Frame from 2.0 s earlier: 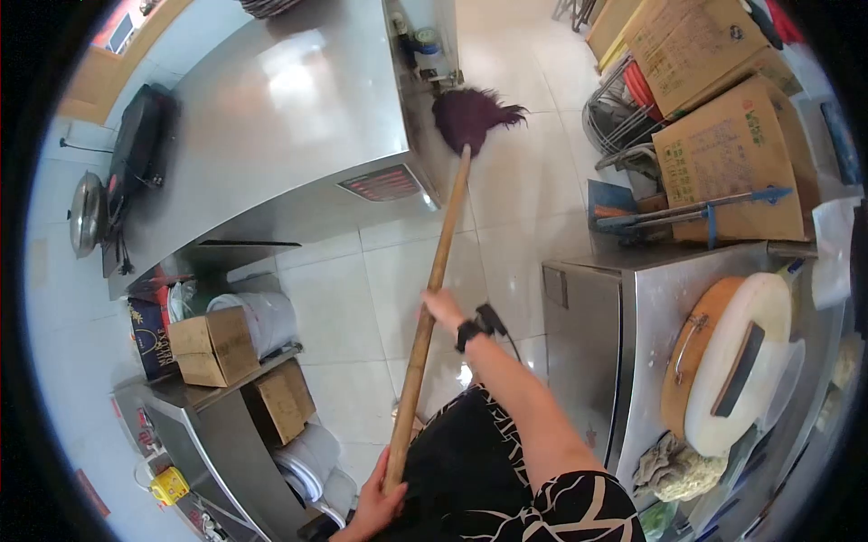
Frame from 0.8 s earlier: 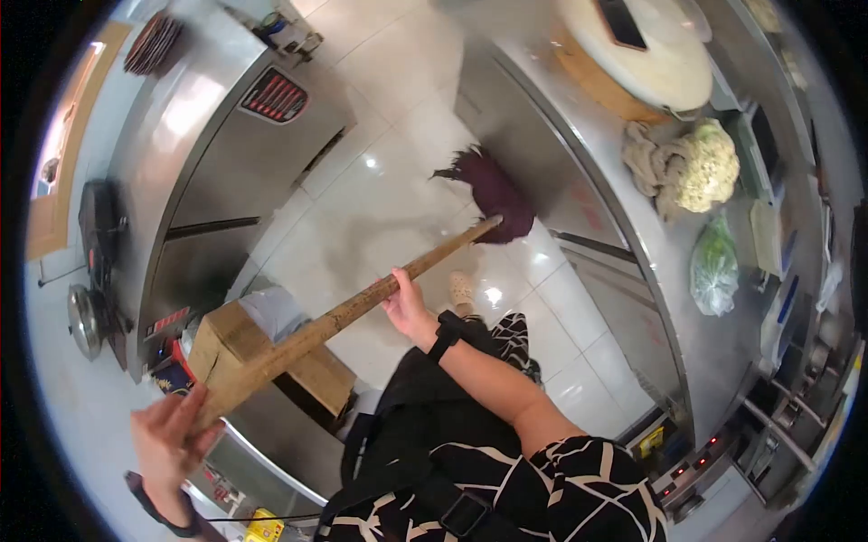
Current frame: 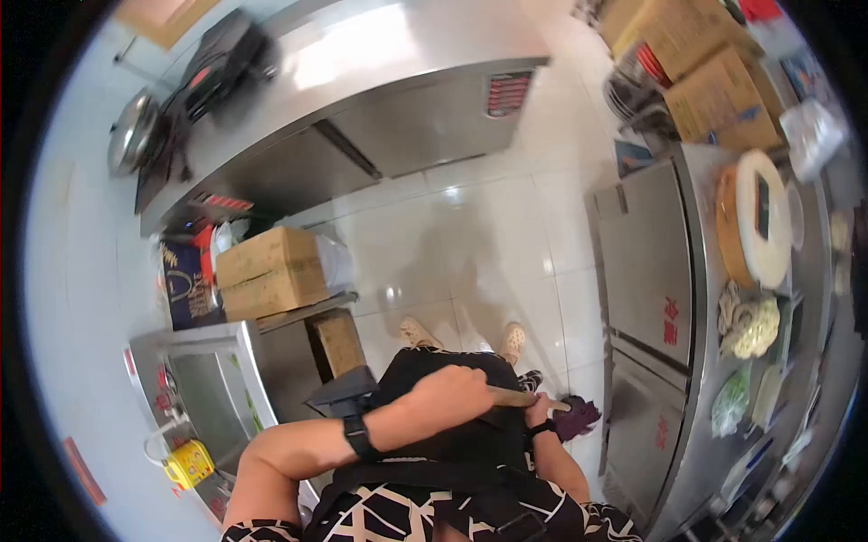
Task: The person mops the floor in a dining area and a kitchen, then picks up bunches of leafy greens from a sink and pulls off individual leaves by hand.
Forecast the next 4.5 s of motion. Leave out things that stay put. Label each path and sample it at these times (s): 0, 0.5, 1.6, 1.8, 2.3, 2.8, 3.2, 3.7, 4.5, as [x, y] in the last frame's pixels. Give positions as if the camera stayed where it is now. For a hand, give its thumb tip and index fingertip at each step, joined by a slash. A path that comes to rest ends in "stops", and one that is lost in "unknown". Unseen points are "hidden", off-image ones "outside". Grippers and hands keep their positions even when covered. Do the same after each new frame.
wooden-handled purple mop: [532, 401] [407, 310] [229, 220] [211, 216] [183, 223] stops
left hand: [476, 401]/[490, 393] [213, 401]/[211, 385] [87, 270]/[71, 266] [149, 308]/[140, 297] [226, 360]/[226, 354] [450, 409]/[450, 405] [458, 515]/[455, 509] [558, 468]/[558, 464] [595, 520]/[596, 517]
right hand: [538, 389]/[534, 391] [377, 300]/[376, 303] [177, 216]/[178, 228] [156, 203]/[162, 211] [191, 198]/[192, 199] [255, 344]/[258, 347] [387, 511]/[392, 511] outside outside

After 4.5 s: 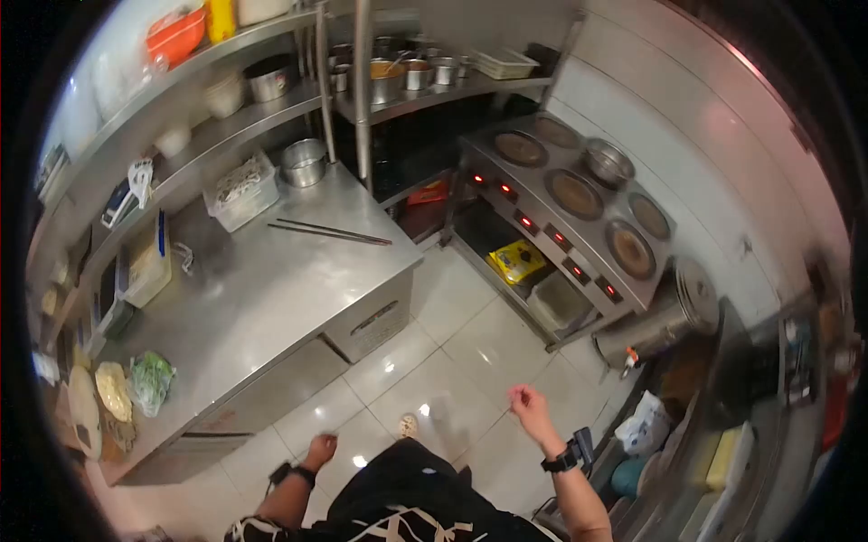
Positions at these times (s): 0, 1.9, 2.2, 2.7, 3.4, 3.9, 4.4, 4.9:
white plastic basket: [502, 62] [423, 131] [328, 355] [333, 431] outside outside outside outside
small pile of loose green leaves: hidden [438, 125] [326, 331] [346, 430] outside outside outside outside
left hand: [335, 445]/[336, 440] [452, 315]/[415, 305] [443, 459]/[414, 445] [425, 378]/[407, 400] outside outside outside outside
right hand: [514, 402]/[509, 400] [552, 148]/[538, 144] [432, 294]/[417, 294] [346, 381]/[318, 404] outside outside unknown

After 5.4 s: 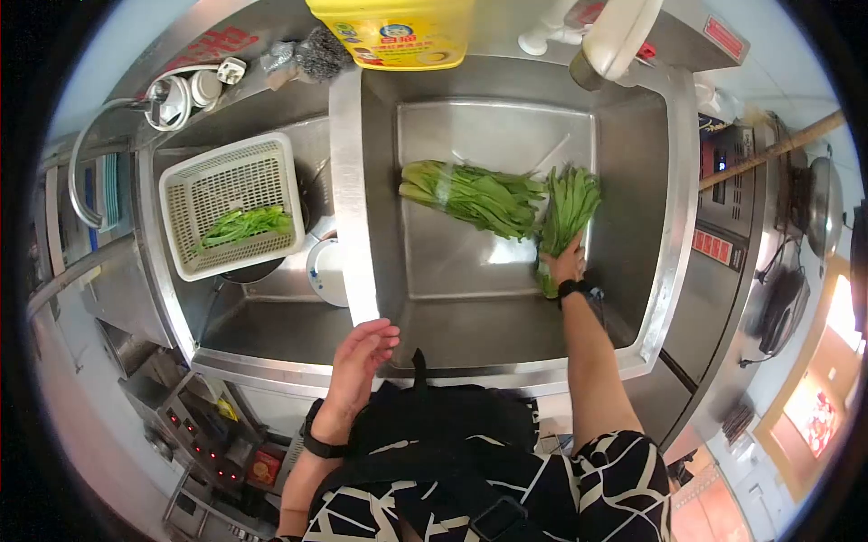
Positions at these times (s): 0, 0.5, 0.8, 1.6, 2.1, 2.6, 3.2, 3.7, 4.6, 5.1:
bunch of long leafy greens: [566, 224] [588, 269] [523, 354] [355, 300] [389, 332] [445, 375] [586, 341] [601, 258] [749, 254] [660, 269]
bunch of long leafy greens: [472, 195] [472, 195] [472, 195] [467, 191] [606, 368] [598, 410] [589, 448] [534, 437] [579, 335] [531, 378]
left hand: [378, 337]/[387, 324] [453, 343]/[454, 310] [473, 413]/[481, 342] [383, 383]/[380, 355] [391, 393]/[395, 362] [421, 429]/[425, 377] [500, 435]/[524, 383] [539, 377]/[540, 332] [568, 301]/[543, 225] [496, 381]/[481, 230]
right hand: [547, 252]/[583, 231] [589, 291]/[570, 249] [566, 334]/[529, 291] [474, 212]/[471, 171] [631, 323]/[596, 309] unknown

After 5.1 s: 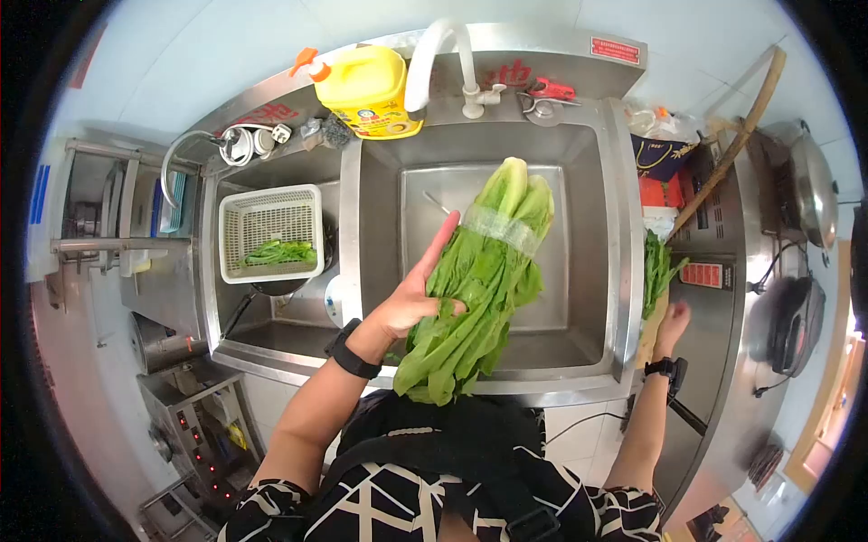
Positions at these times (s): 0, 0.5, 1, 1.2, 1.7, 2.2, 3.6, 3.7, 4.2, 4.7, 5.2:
bunch of long leafy greens: [477, 282] [413, 350] [415, 363] [416, 351] [426, 364] [446, 355] [523, 331] [525, 328] [540, 329] [495, 330] [477, 352]
left hand: [467, 310]/[458, 217] [394, 371]/[407, 277] [451, 332]/[424, 251] [451, 327]/[427, 252] [450, 347]/[469, 306] [438, 360]/[457, 314] [448, 386]/[449, 351] [465, 401]/[466, 347] [473, 389]/[474, 336] [471, 404]/[486, 352] [429, 408]/[476, 386]
right hand: [663, 307]/[669, 302] [487, 320]/[493, 309] [426, 332]/[441, 331] [440, 342]/[460, 351] [451, 340]/[465, 335] [487, 343]/[493, 343] [520, 382]/[480, 358] [517, 389]/[484, 368] [536, 400]/[547, 361] [486, 426]/[516, 386] [487, 423]/[494, 413]

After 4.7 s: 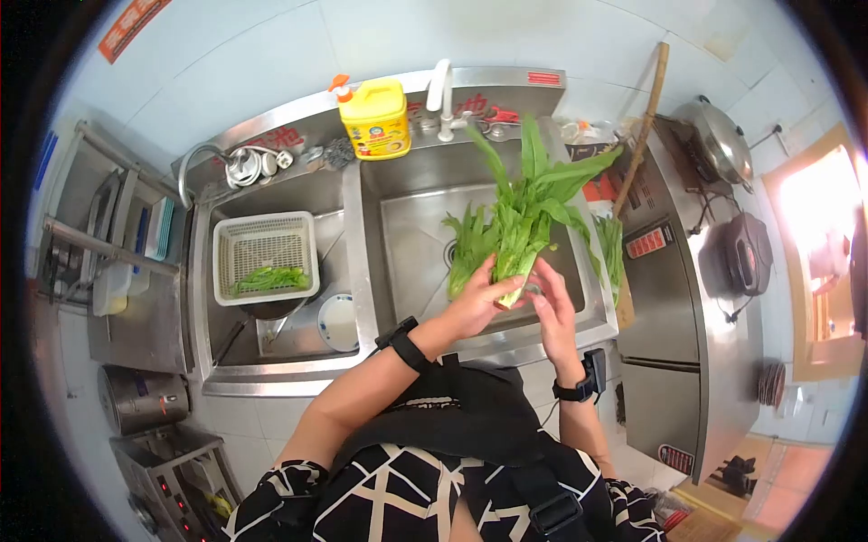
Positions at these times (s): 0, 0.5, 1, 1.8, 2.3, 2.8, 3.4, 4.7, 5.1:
bunch of long leafy greens: [523, 220] [517, 229] [516, 224] [495, 231] [486, 225] [472, 213] [470, 207] [497, 227] [434, 213]
left hand: [521, 279]/[516, 254] [489, 291]/[519, 272] [502, 297]/[519, 294] [487, 289]/[515, 278] [479, 294]/[510, 269] [482, 280]/[498, 259] [481, 287]/[483, 243] [479, 264]/[475, 241] [452, 246]/[447, 232]
right hand: [538, 296]/[548, 262] [538, 292]/[540, 285] [533, 300]/[541, 295] [555, 294]/[544, 299] [512, 288]/[514, 283] [531, 272]/[526, 265] [495, 277]/[498, 264] [514, 270]/[514, 254] [538, 274]/[534, 275]

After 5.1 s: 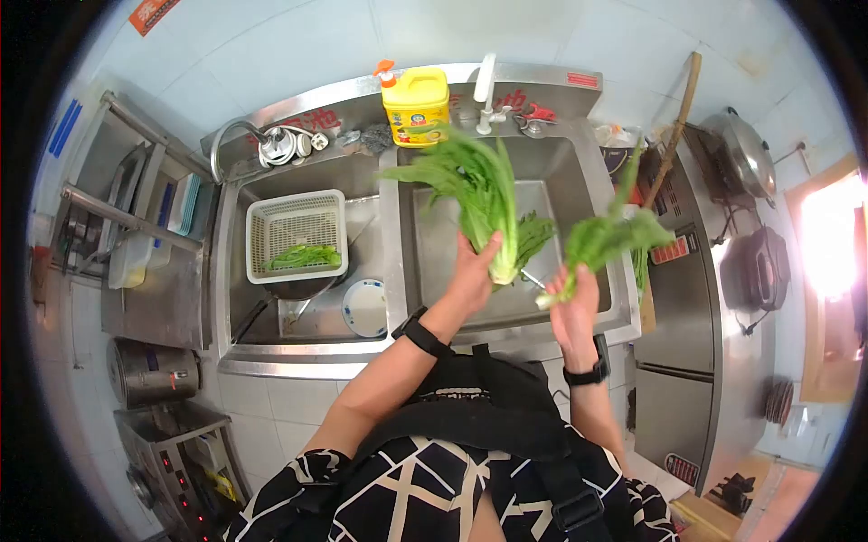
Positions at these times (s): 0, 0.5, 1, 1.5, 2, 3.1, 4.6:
bunch of long leafy greens: [477, 201] [537, 216] [491, 200] [543, 211] [519, 207] [527, 213] [525, 229]
left hand: [494, 234]/[488, 220] [524, 256]/[521, 235] [513, 241]/[497, 219] [528, 267]/[516, 234] [517, 256]/[511, 229] [510, 250]/[512, 227] [511, 264]/[509, 232]
right hand: [576, 266]/[572, 266] [564, 262]/[572, 245] [569, 265]/[571, 261] [550, 263]/[555, 247] [555, 266]/[555, 250] [565, 268]/[566, 248] [561, 233]/[566, 227]

